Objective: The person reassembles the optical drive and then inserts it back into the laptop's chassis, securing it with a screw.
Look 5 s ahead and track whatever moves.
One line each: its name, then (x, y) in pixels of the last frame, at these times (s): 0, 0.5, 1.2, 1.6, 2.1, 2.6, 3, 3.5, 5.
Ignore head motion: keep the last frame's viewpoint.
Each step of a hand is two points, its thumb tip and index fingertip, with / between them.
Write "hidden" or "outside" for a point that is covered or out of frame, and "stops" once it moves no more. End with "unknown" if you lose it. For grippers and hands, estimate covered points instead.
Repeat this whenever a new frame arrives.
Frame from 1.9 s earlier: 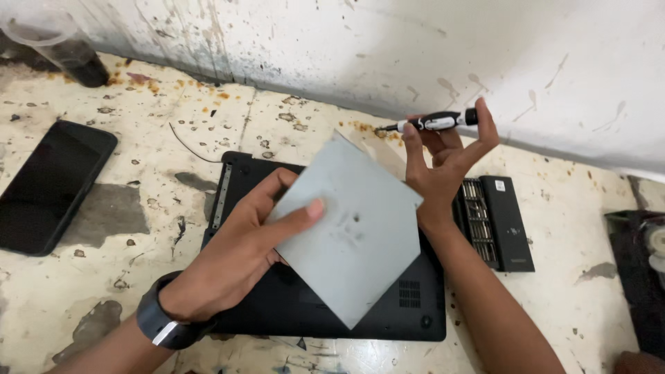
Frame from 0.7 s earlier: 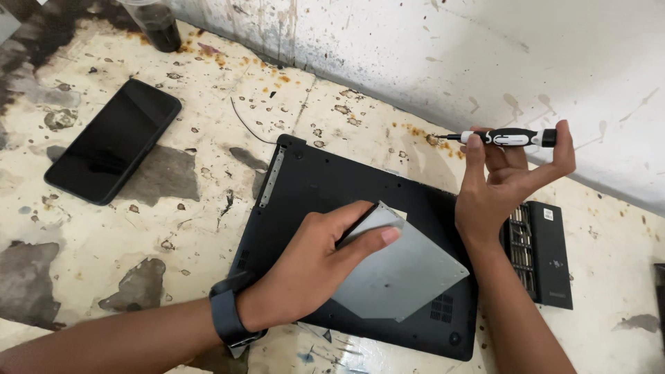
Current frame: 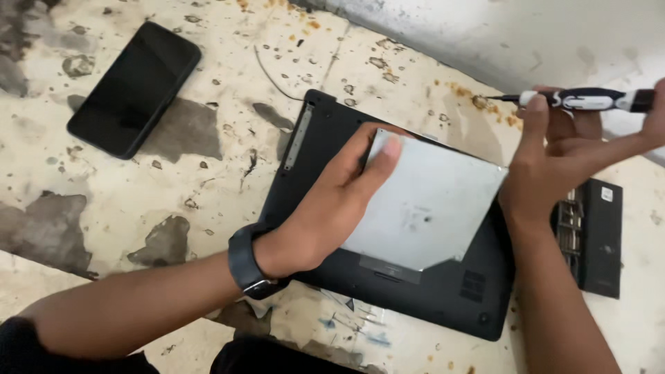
silver optical drive: (424, 202) (431, 153) (435, 165) (437, 169) (426, 171) (441, 259) (432, 295) (423, 303) (413, 299)
black and white screwdriver: (582, 100) (575, 102) (575, 102) (576, 103) (609, 109) outside (604, 282) (551, 301) (508, 291)
left hand: (393, 146)/(418, 154) (395, 147)/(418, 103) (424, 189)/(416, 122) (423, 179)/(423, 125) (417, 178)/(414, 112) (434, 260)/(451, 204) (441, 256)/(425, 227) (432, 266)/(424, 246) (430, 260)/(423, 245)
right hand: (540, 93)/(650, 95) (539, 96)/(650, 94) (539, 98)/(653, 89) (540, 100)/(652, 89) (571, 105)/outside (654, 238)/outside (543, 265)/outside (494, 273)/(490, 253) (475, 296)/(541, 278)

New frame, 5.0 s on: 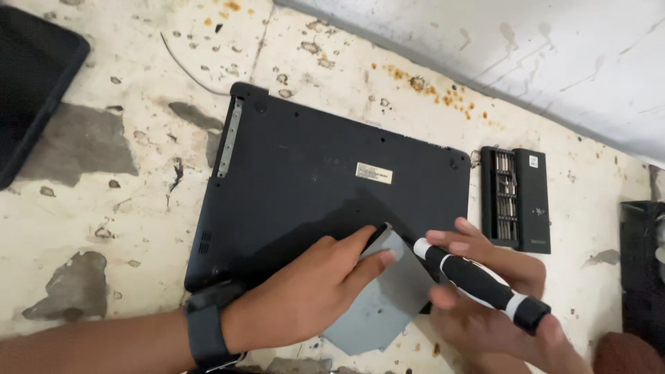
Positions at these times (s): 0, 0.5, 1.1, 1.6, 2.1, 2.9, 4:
silver optical drive: (379, 296) (383, 292) (387, 295) (385, 291) (387, 290) (378, 291) (389, 283)
black and white screwdriver: (473, 279) (494, 271) (513, 267) (479, 273) (482, 274) (469, 283) (454, 81)
left hand: (393, 256)/(384, 235) (398, 256)/(385, 234) (405, 258)/(380, 229) (402, 251)/(377, 225) (400, 250)/(375, 223) (391, 250)/(374, 223) (395, 253)/(385, 235)
right hand: (442, 288)/(504, 264) (473, 274)/(571, 312) (454, 252)/(633, 309) (424, 258)/(454, 241) (544, 287)/(437, 239) (413, 244)/(417, 246) (427, 90)/(496, 57)

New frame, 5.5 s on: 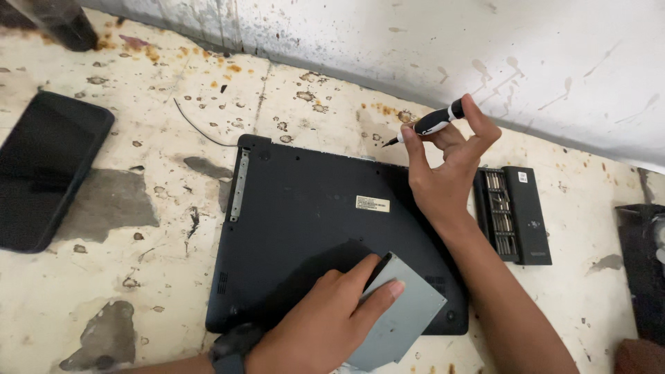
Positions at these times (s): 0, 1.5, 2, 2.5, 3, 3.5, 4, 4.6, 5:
silver optical drive: (393, 312) (377, 248) stops
black and white screwdriver: (429, 124) (514, 251) (496, 255) (498, 256) (532, 319) (519, 319) (527, 309) (508, 249) (504, 248)
left hand: (398, 284)/(385, 264) (437, 292)/(446, 265) (449, 302)/(456, 298) (449, 306)/(457, 299) (445, 301)/(439, 292) (439, 301)/(433, 292) (443, 305)/(434, 279) (406, 338)/(438, 274) (405, 337)/(437, 274)
right hand: (407, 130)/(463, 101) (505, 266)/(539, 224) (492, 270)/(516, 228) (495, 271)/(521, 230) (496, 320)/(487, 304) (478, 320)/(469, 295) (485, 299)/(473, 297) (479, 256)/(556, 250) (471, 253)/(553, 247)

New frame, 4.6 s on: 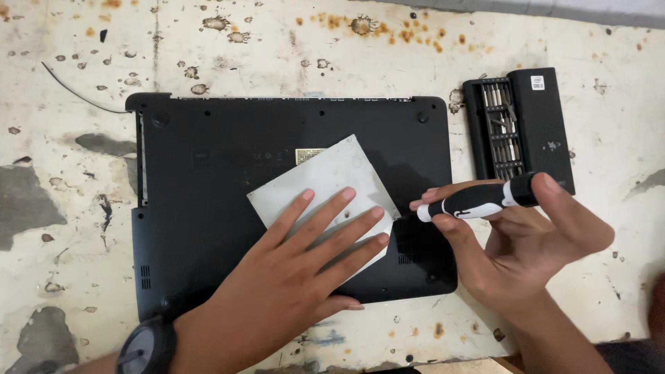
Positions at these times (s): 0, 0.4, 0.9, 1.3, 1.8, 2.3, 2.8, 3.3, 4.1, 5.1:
black and white screwdriver: (473, 202) (463, 203) (452, 211) (451, 217) (447, 222) (446, 227) (446, 224) (451, 222) (456, 224) (449, 230)
right hand: (441, 211)/(538, 201) (428, 208)/(525, 200) (452, 242)/(511, 211) (413, 225)/(518, 223) (418, 242)/(507, 226) (433, 244)/(504, 237) (443, 243)/(504, 234) (415, 226)/(514, 231) (407, 213)/(517, 230) (423, 217)/(503, 231)

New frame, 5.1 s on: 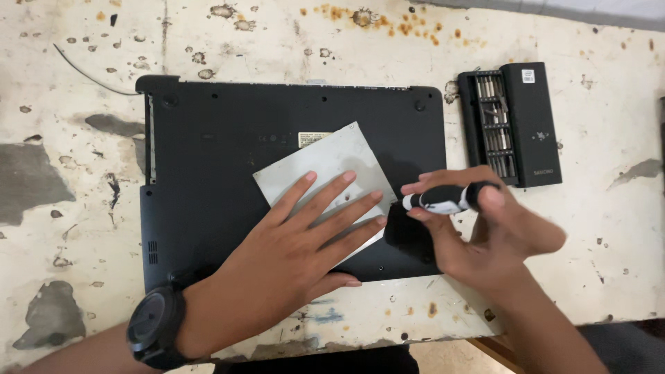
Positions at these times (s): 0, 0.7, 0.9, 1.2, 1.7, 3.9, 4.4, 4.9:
silver optical drive: (327, 192) (327, 195) (327, 205) (339, 236) (293, 160) hidden hidden (15, 45)
black and white screwdriver: (444, 198) (486, 184) (489, 178) (564, 151) (576, 133) outside (474, 244) (487, 241)
left hand: (359, 288)/(387, 221) (349, 309)/(383, 229) (335, 307)/(382, 231) (337, 346)/(395, 281) (216, 138)/(257, 105) unknown
right hand: (420, 193)/(492, 188) (455, 188)/(548, 189) (457, 186)/(557, 185) (550, 152)/outside (559, 138)/outside outside (483, 253)/(481, 219) (386, 201)/(385, 115)

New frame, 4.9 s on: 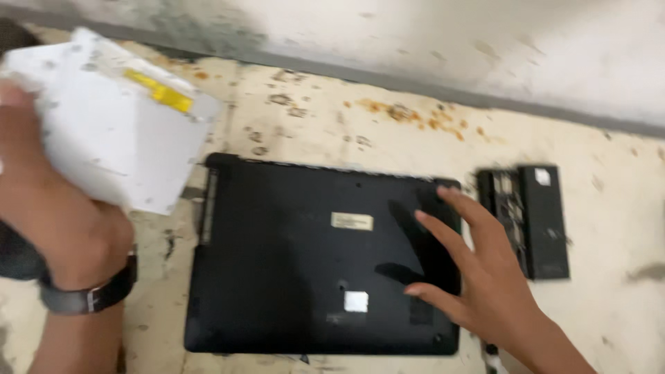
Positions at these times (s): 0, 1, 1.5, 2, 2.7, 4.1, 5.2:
silver optical drive: (120, 123) (138, 133) (255, 242) (316, 324) (373, 352) (380, 353) (375, 359)
left hand: (26, 101)/(32, 86) (55, 96)/(46, 112) (251, 253)/(235, 224) (292, 276)/(287, 261) (325, 304)/(346, 289) outside outside
right hand: (411, 285)/(418, 212) (357, 162)/(348, 154) (409, 169)/(406, 164) (513, 309)/(523, 310) (450, 344)/(431, 332) outside/(432, 347) (422, 323)/(407, 283)

